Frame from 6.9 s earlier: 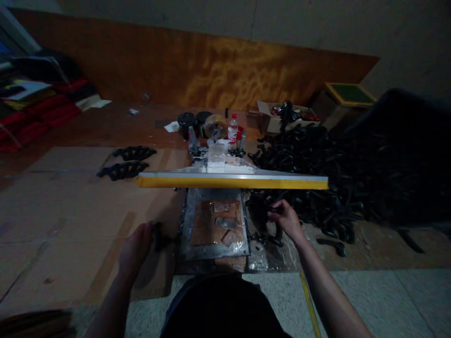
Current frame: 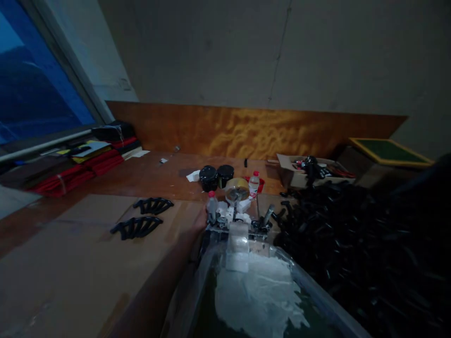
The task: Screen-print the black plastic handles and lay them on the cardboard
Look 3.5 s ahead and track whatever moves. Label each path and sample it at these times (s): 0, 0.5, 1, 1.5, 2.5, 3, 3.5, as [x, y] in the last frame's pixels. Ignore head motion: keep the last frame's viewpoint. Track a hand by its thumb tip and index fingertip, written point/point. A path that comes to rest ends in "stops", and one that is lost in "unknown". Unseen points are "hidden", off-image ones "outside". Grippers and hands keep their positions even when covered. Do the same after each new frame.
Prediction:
clear solvent bottle with red cap: hidden [194, 199] [205, 247] outside [180, 226] [197, 214] [212, 204]

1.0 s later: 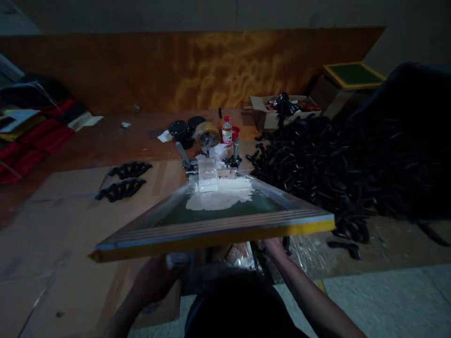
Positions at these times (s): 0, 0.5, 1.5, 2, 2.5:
clear solvent bottle with red cap: [186, 188] [214, 241] [158, 176] [173, 164] [186, 154]
right hand: [251, 220]/[250, 217] [249, 234]/[244, 230] unknown

